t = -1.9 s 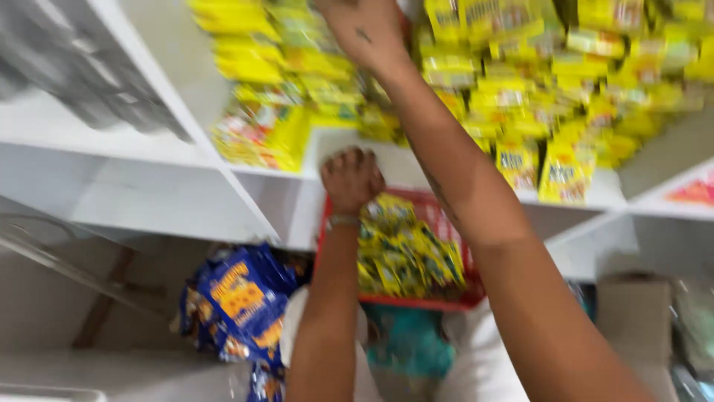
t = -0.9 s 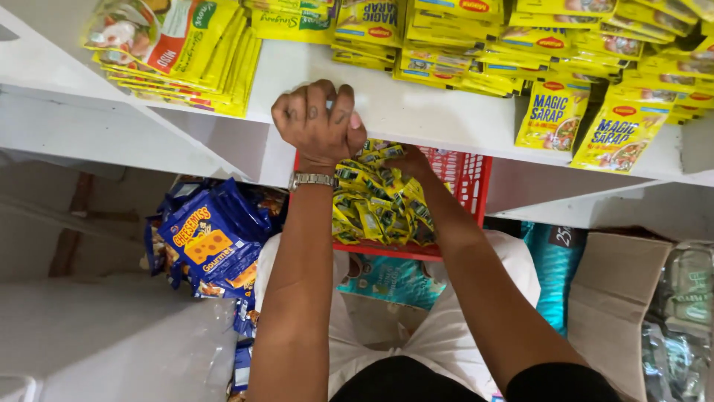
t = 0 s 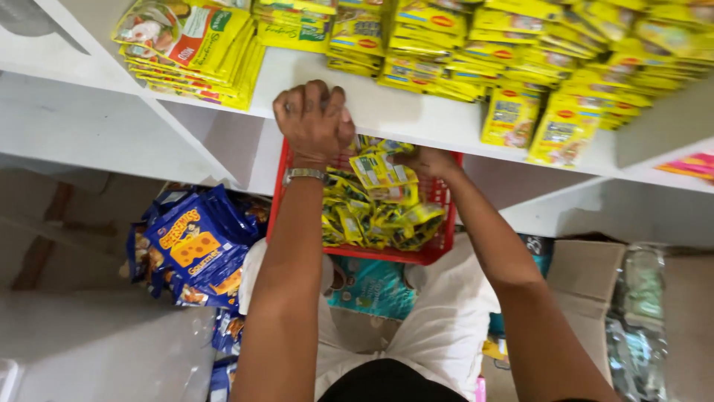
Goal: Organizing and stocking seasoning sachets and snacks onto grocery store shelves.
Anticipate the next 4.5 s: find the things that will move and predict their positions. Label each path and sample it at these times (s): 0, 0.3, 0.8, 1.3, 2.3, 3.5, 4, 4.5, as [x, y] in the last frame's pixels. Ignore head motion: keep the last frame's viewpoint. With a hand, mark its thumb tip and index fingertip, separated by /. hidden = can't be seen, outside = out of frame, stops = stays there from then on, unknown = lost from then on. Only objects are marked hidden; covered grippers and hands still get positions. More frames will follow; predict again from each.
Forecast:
yellow-green Knorr sachet strip: [382, 174] [398, 178] [384, 229] [363, 267] [375, 282] [335, 271] [336, 272] [344, 272]
yellow Knorr packet with red label: hidden hidden hidden [405, 255] hidden [382, 225] [389, 217] [398, 216]
left hand: [347, 105]/[338, 90] [347, 105]/[338, 88] [375, 241]/[365, 215] [359, 260]/[362, 241] [357, 258]/[368, 254] [326, 268]/[328, 254] [327, 268]/[327, 254] [336, 267]/[335, 253]
right hand: [387, 163]/[392, 136] [404, 183]/[405, 154] [405, 222]/[393, 198] [414, 224]/[412, 215] [404, 271]/[399, 263] [400, 215]/[401, 214] [396, 224]/[399, 200] [401, 218]/[402, 202]

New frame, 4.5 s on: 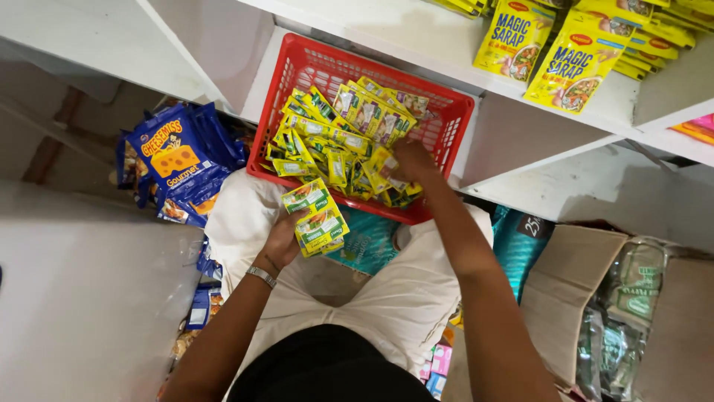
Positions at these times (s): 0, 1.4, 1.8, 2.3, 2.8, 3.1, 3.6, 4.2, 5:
yellow-green Knorr sachet strip: [315, 218] [334, 214] [330, 221] [335, 224] [295, 168] [290, 170] [261, 173] [219, 187] [231, 188]
yellow Knorr packet with red label: [385, 170] [320, 185] [314, 192] [325, 193] [313, 175] [306, 175] [282, 115] outside hidden
yellow Knorr packet with purple label: hidden hidden hidden [366, 161] [342, 168] [346, 166] [314, 105] outside outside
left hand: [306, 210]/[309, 197] [320, 177]/[315, 168] [312, 184]/[314, 178] [295, 171]/[322, 169] [315, 174]/[317, 166] [297, 171]/[299, 160] [256, 174]/[257, 158] [211, 189]/[211, 170] [220, 191]/[221, 174]
right hand: [389, 173]/[393, 156] [355, 163]/[351, 155] [399, 161]/[400, 153] [383, 169]/[374, 155] [353, 150]/[353, 131] [339, 156]/[339, 140] [315, 106]/[313, 36] outside outside

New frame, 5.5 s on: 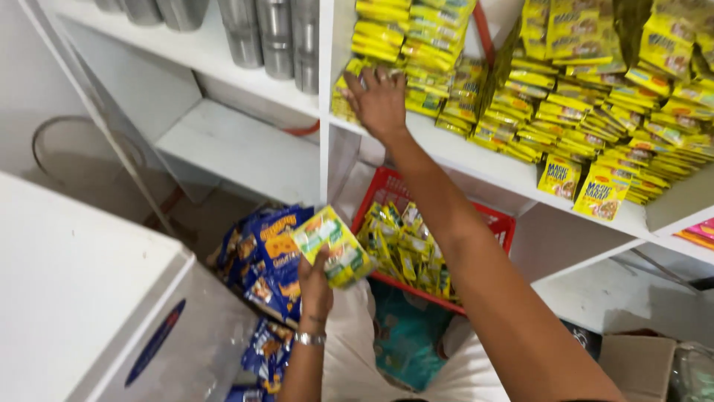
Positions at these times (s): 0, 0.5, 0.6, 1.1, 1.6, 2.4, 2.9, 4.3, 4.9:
yellow-green Knorr sachet strip: [332, 246] [350, 196] [393, 202] [493, 55] outside outside hidden hidden hidden
yellow Knorr packet with purple label: [355, 89] [372, 94] stops
yellow-purple Knorr sachet strip: [439, 224] [439, 224] [439, 224] [439, 224] [439, 224] [439, 224] [439, 224] [435, 267] [423, 281]
left hand: [325, 250]/[321, 236] [348, 203]/[332, 180] [380, 186]/[367, 160] [461, 150]/[459, 131] [450, 162]/[447, 147] [446, 158]/[447, 141] [440, 165]/[442, 146] [436, 158]/[437, 142] [417, 275]/[409, 258]
right hand: [344, 95]/[348, 72] [369, 231]/[373, 173] [398, 213]/[415, 152] [504, 45]/outside outside [446, 1]/outside [485, 95]/[479, 90] [440, 261]/[442, 256] [433, 313]/[442, 290]

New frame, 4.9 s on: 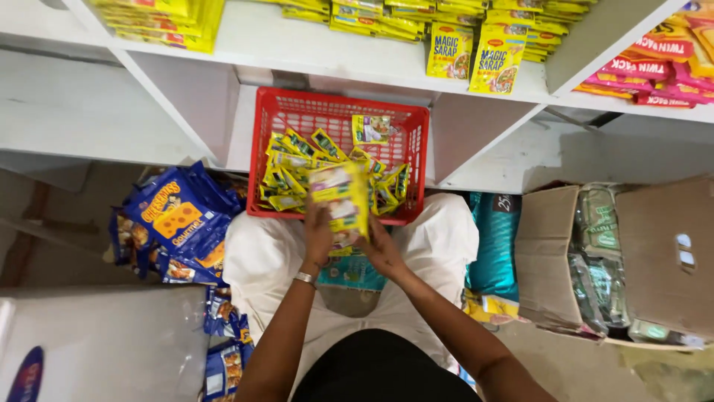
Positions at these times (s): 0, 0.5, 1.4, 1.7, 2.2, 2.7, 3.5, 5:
yellow-purple Knorr sachet strip: [339, 205] [342, 31] hidden hidden hidden hidden hidden hidden
single yellow Knorr sachet: [370, 130] [370, 130] [370, 130] [370, 130] [370, 130] [370, 130] [354, 140] [322, 251]
left hand: [328, 204]/[317, 186] [296, 69]/[296, 57] [320, 86]/[307, 63] [314, 79]/[304, 68] [316, 82]/[303, 70] [310, 84]/[300, 67] [310, 81]/[297, 69] [299, 224]/[312, 215]
right hand: [355, 236]/[359, 209] [358, 65]/[363, 31] outside [350, 203]/[339, 201] [369, 181]/[372, 180] [364, 185]/[363, 179] [373, 157]/[375, 135] [340, 213]/[344, 207]

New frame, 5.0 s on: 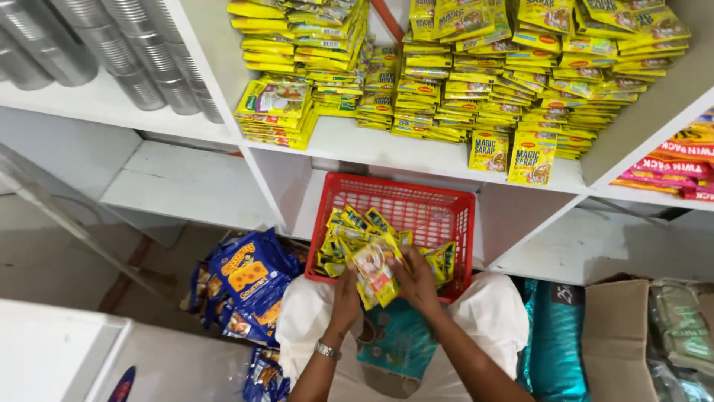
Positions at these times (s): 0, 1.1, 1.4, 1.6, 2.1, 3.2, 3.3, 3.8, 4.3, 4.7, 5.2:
single yellow Knorr sachet: [376, 271] [273, 92] hidden hidden hidden hidden hidden hidden hidden hidden hidden
bunch of long narrow yellow sachet strips: hidden hidden hidden hidden [397, 248] [418, 254] [426, 256] [381, 259] [440, 265] [487, 278] [425, 290]
left hand: [351, 267]/[363, 262] [232, 61]/[210, 108] unknown
right hand: [389, 258]/[393, 253] [386, 183]/[385, 148] [391, 187]/[391, 160] [387, 233]/[387, 218] [387, 261]/[386, 258] [418, 263]/[417, 251] [429, 267]/[427, 252] [444, 259]/[446, 248] [490, 249]/[471, 249] [534, 274]/[485, 254] [434, 289]/[433, 275]

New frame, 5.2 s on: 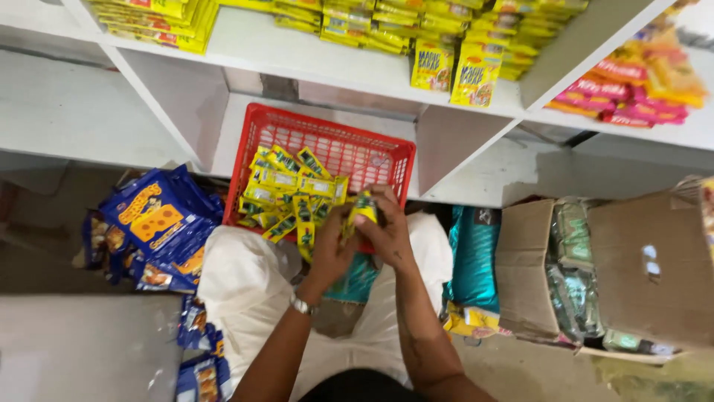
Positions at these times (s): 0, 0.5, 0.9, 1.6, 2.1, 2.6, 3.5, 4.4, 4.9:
bunch of long narrow yellow sachet strips: [359, 214] [313, 216] [307, 210] [345, 207] [456, 246] [355, 224] [376, 214] [474, 224] [458, 252]
left hand: [357, 233]/[346, 205] [271, 203]/[280, 183] [249, 198]/[261, 185] [356, 258]/[352, 245] [297, 256]/[297, 239] [350, 235]/[348, 211] [375, 221]/[382, 189] [344, 237]/[343, 223] [310, 203]/[314, 195]
right hand: [367, 211]/[367, 198] [338, 246]/[337, 212] [346, 233]/[337, 219] [365, 206]/[364, 196] [538, 214]/[531, 199] [365, 234]/[358, 211] [373, 236]/[375, 208] [575, 239]/[560, 219] [568, 235]/[558, 215]

